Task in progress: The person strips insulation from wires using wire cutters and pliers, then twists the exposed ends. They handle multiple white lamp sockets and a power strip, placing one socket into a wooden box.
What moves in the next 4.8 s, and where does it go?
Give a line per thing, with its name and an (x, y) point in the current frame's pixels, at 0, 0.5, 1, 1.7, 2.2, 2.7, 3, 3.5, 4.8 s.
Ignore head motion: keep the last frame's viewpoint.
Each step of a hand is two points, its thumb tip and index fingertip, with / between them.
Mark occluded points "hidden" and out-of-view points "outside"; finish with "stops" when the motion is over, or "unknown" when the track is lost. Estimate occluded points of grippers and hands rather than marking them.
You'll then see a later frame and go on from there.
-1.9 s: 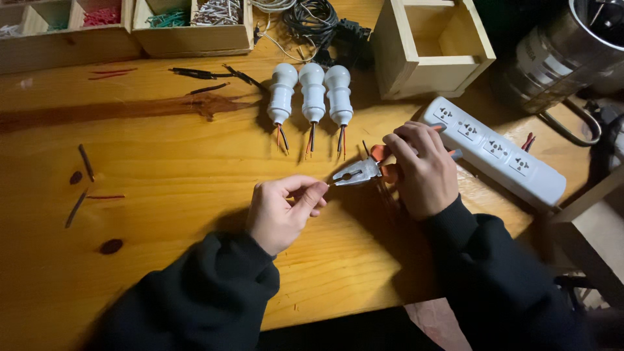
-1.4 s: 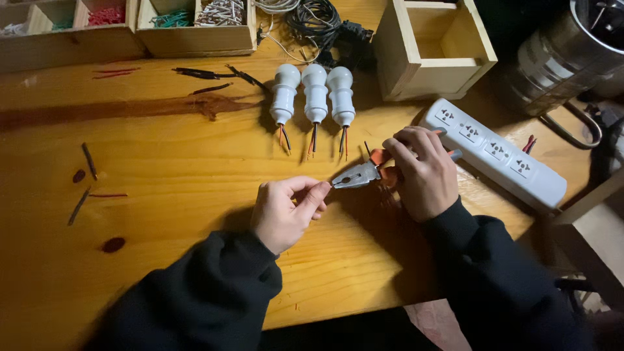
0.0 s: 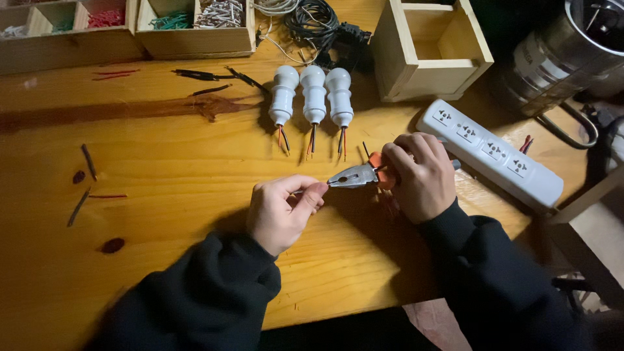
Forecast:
short white wire piece: (307, 191) (306, 190) (306, 190) (307, 189) (309, 188) (306, 186) (298, 182) (305, 187) (311, 185)
left hand: (323, 186)/(322, 197) (323, 188)/(326, 189) (324, 185)/(325, 184) (323, 187)/(325, 187) (322, 185)/(327, 186) (320, 183)/(323, 181) (315, 177)/(315, 177) (322, 182)/(323, 184) (323, 183)/(323, 183)
right hand: (373, 164)/(387, 153) (371, 167)/(386, 156) (371, 175)/(388, 157) (371, 172)/(389, 155) (372, 165)/(390, 156) (370, 165)/(389, 150) (384, 163)/(393, 143) (388, 158)/(386, 143) (372, 166)/(390, 154)

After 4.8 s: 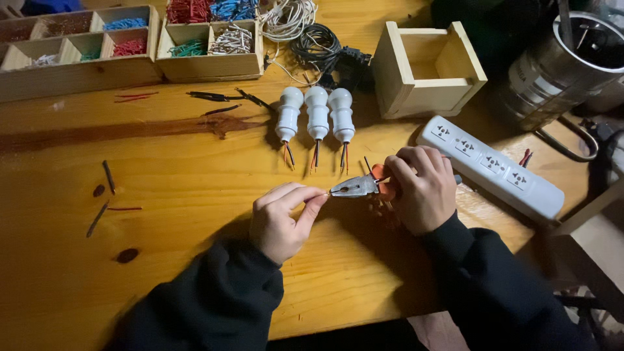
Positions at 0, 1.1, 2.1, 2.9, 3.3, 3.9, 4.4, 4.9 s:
orange-handled combination pliers: (376, 184) (394, 179) (497, 195) (497, 194) (513, 213) (489, 241) (465, 215) (470, 230)
short white wire piece: (314, 198) (296, 186) (307, 193) (308, 195) (313, 195) (414, 224) hidden hidden
left hand: (325, 195)/(325, 196) (309, 182)/(308, 187) (316, 192)/(315, 195) (315, 194)/(314, 197) (315, 195)/(319, 201) (425, 225)/(425, 220) (428, 213)/(431, 205) (418, 226)/(430, 222)
right hand: (373, 179)/(390, 168) (399, 154)/(396, 147) (459, 194)/(457, 206) (458, 209)/(468, 194) (481, 213)/(482, 209) (488, 247)/(491, 197) (470, 209)/(476, 180) (475, 208)/(490, 181)

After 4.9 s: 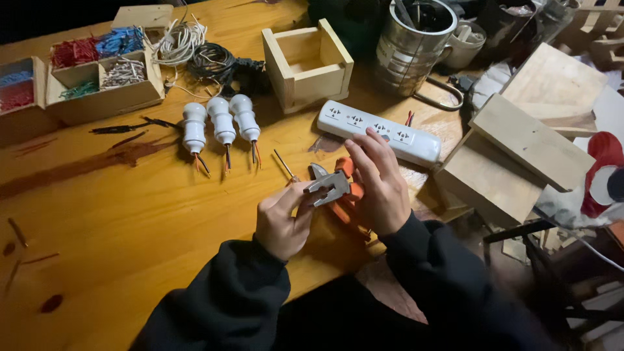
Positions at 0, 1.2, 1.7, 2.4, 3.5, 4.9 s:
orange-handled combination pliers: (345, 181) (340, 184) (341, 184) (322, 185) (339, 189) (325, 187)
left hand: (314, 193)/(321, 186) (313, 199)/(313, 189) (326, 204)/(313, 184) (305, 189)/(295, 171) (312, 189)/(319, 197) (310, 200)/(311, 181)
right hand: (349, 164)/(342, 137) (338, 175)/(335, 146) (329, 193)/(342, 158) (344, 202)/(334, 171) (360, 209)/(355, 187) (344, 197)/(351, 171)

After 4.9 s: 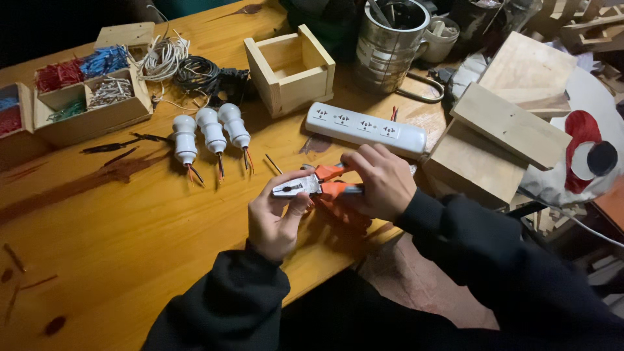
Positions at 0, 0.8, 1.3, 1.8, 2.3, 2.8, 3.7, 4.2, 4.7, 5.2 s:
orange-handled combination pliers: (320, 182) (319, 182) (325, 186) (329, 185) (335, 190) (330, 184) (329, 189) (325, 192) (329, 196) (325, 190)
left hand: (306, 195)/(305, 177) (311, 190)/(305, 174) (330, 205)/(307, 170) (307, 191)/(302, 195) (316, 195)/(321, 211) (310, 194)/(316, 203) (323, 203)/(309, 175) (316, 209)/(304, 184) (327, 209)/(314, 183) (304, 197)/(301, 207)
right hand: (339, 191)/(343, 165) (345, 193)/(336, 165) (326, 196)/(334, 175) (331, 197)/(342, 181) (334, 193)/(337, 182) (337, 188)/(341, 167) (332, 194)/(345, 176) (338, 199)/(339, 169) (343, 201)/(348, 180) (352, 198)/(347, 171)

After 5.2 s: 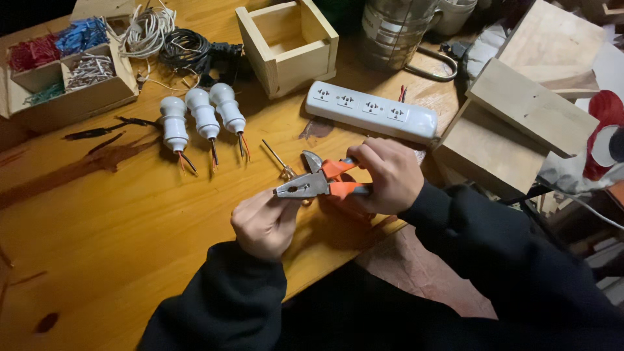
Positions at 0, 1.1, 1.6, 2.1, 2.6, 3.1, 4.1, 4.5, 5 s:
left hand: (304, 191)/(301, 202) (306, 206)/(315, 199) (310, 198)/(315, 197) (304, 196)/(310, 195) (309, 200)/(305, 168) (314, 199)/(306, 174) (307, 185)/(308, 190) (310, 185)/(313, 195) (312, 189)/(310, 202)
right hand: (356, 190)/(351, 161) (334, 183)/(342, 151) (334, 183)/(334, 168) (328, 188)/(331, 160) (334, 195)/(345, 155) (343, 162)/(344, 144) (338, 175)/(347, 158) (338, 178)/(339, 159) (330, 181)/(333, 156)

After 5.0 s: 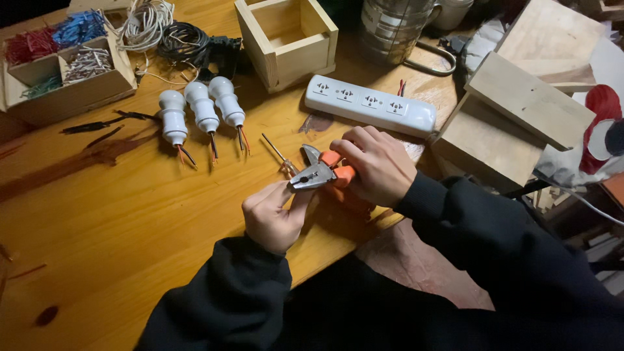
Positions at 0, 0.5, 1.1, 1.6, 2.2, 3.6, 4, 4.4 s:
orange-handled combination pliers: (332, 172) (335, 174) (335, 175) (337, 172) (356, 124) (350, 139) stops
orange-handled wire cutters: (327, 180) (327, 180) (327, 180) (327, 180) (327, 180) (333, 173) (337, 159) (354, 187)
left hand: (313, 181)/(310, 194) (311, 186)/(308, 200) (317, 184)/(312, 193) (309, 179)/(318, 185) (310, 176)/(315, 176) (313, 178)/(312, 177) (314, 177)/(314, 179) (313, 174)/(311, 173)
right hand: (330, 173)/(333, 148) (337, 177)/(348, 156) (338, 179)/(337, 153) (337, 183)/(325, 154) (364, 149)/(352, 125) (336, 200)/(340, 161) (353, 196)/(343, 144) (357, 214)/(334, 161)

